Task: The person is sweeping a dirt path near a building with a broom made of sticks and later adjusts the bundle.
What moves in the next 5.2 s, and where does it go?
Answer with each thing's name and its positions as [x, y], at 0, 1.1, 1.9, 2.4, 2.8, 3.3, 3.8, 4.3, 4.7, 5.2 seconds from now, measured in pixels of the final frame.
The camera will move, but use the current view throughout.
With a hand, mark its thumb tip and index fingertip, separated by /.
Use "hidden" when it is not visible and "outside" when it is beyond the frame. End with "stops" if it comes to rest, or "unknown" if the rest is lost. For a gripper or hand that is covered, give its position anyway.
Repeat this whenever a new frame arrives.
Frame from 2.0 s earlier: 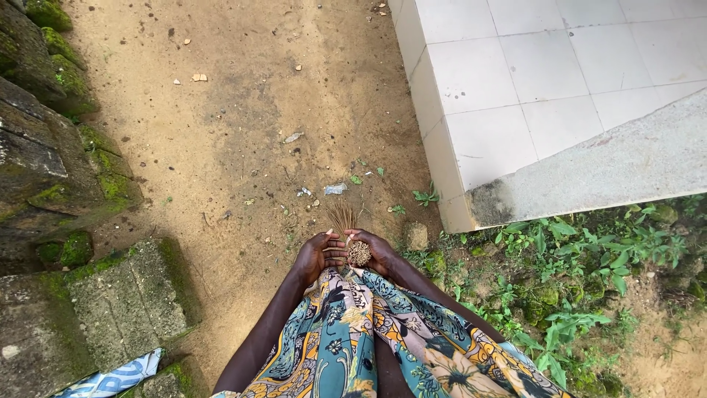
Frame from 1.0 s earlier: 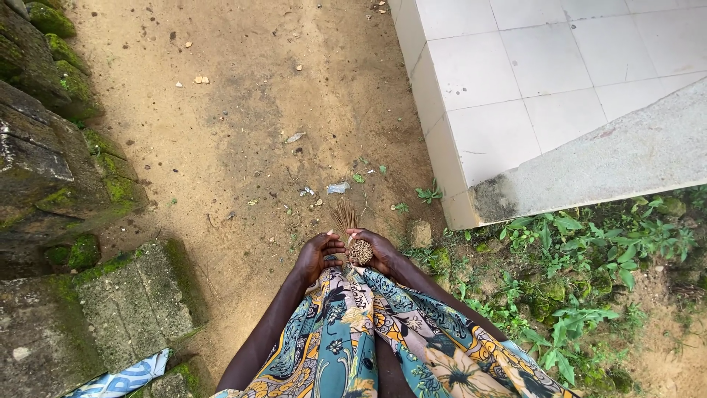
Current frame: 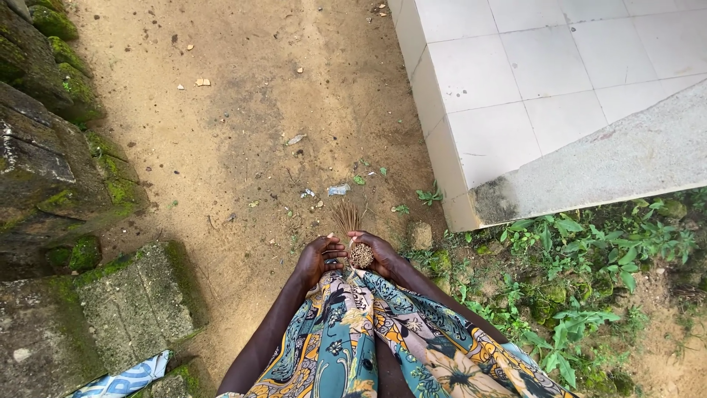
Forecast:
stick broom: [353, 235] [358, 233] [366, 233] [358, 232] [361, 230] [353, 223] [347, 214] [339, 216] [338, 217] [333, 216]
left hand: [328, 235]/[337, 240] [332, 232]/[340, 239] [340, 231]/[348, 237] [336, 234]/[345, 240] [341, 234]/[352, 240] [337, 233]/[346, 239] [340, 236]/[347, 242] [346, 236]/[351, 243] [341, 237]/[345, 244] [334, 229]/[344, 235]
right hand: [356, 239]/[348, 234] [360, 236]/[351, 230] [369, 237]/[360, 231] [362, 237]/[353, 231] [365, 236]/[356, 229] [354, 239]/[351, 225] [347, 244]/[360, 215] [339, 248]/[353, 219] [340, 245]/[345, 225] [352, 246]/[347, 240]

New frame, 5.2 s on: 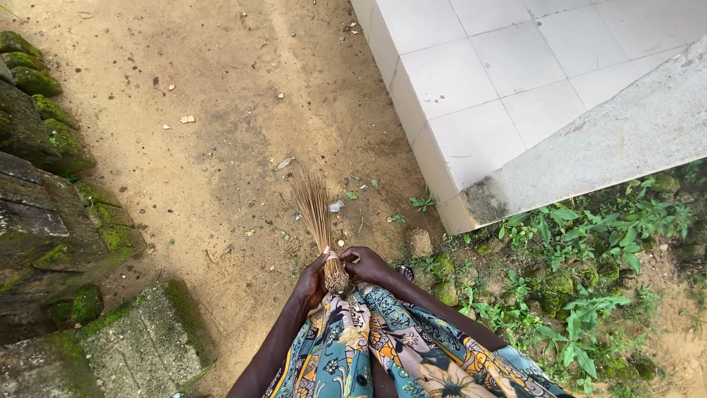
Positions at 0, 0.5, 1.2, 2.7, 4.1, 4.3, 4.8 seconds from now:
stick broom: [324, 238] [326, 238] [322, 232] [318, 226] [314, 226] [316, 226] [309, 225]
right hand: [346, 265]/[340, 259] [346, 263]/[346, 261] [350, 259]/[348, 257] [332, 267]/[335, 243] [329, 270]/[333, 245] [330, 265]/[333, 245] [328, 263]/[330, 249]

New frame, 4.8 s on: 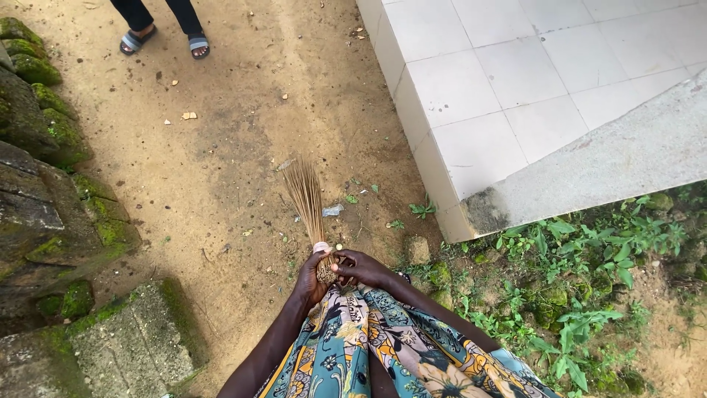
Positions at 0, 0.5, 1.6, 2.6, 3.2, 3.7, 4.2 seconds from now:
right hand: [333, 267]/[334, 252] [339, 261]/[337, 252] [349, 250]/[342, 251] [340, 259]/[336, 251] [344, 251]/[336, 250] stops

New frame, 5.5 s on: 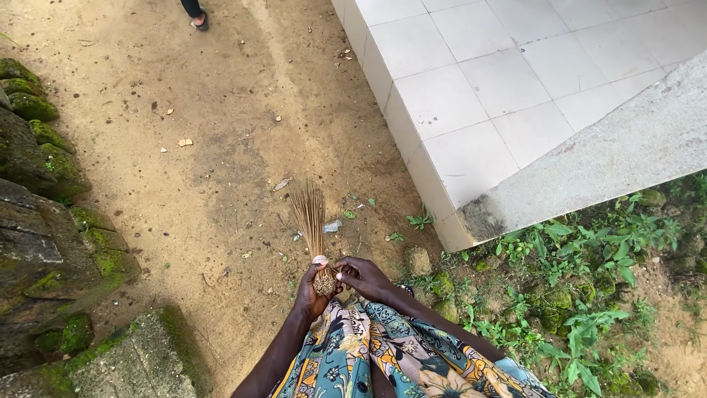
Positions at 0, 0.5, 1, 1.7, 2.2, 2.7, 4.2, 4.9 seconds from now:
stick broom: [316, 243] [316, 241] [321, 241] [315, 245] [320, 245] [313, 246] [375, 253] [409, 245]
left hand: [321, 264]/[330, 265] [323, 263]/[332, 263] [325, 263]/[335, 263] [324, 266]/[332, 267] [326, 268]/[335, 270] [322, 266]/[329, 266] [390, 290]/[384, 282] [429, 275]/[419, 268]
right hand: [337, 278]/[335, 269] [342, 271]/[343, 271] [334, 279]/[334, 266] [348, 273]/[345, 272] [344, 274]/[349, 277] [341, 279]/[344, 280] [404, 279]/[397, 279] [432, 260]/[425, 262]

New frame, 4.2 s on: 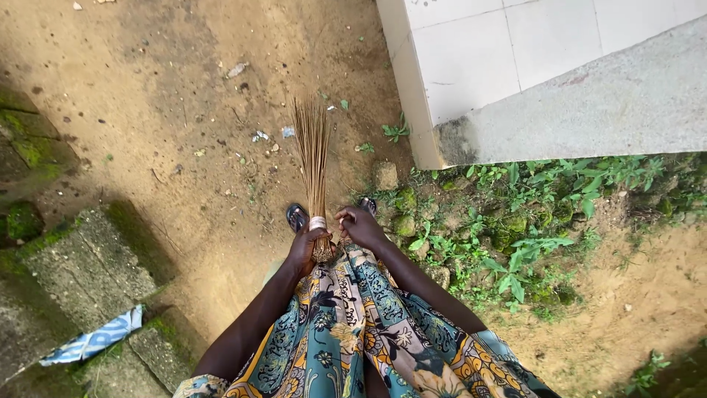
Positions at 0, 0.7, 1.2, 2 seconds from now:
stick broom: [316, 188] [360, 178] [379, 176] [341, 135]
left hand: [326, 231]/[323, 220] [374, 215]/[367, 203] [395, 215]/[382, 201] [363, 172]/[343, 158]
right hand: [343, 220]/[337, 217] [382, 197]/[376, 197] [376, 196]/[377, 193] [345, 164]/[350, 155]

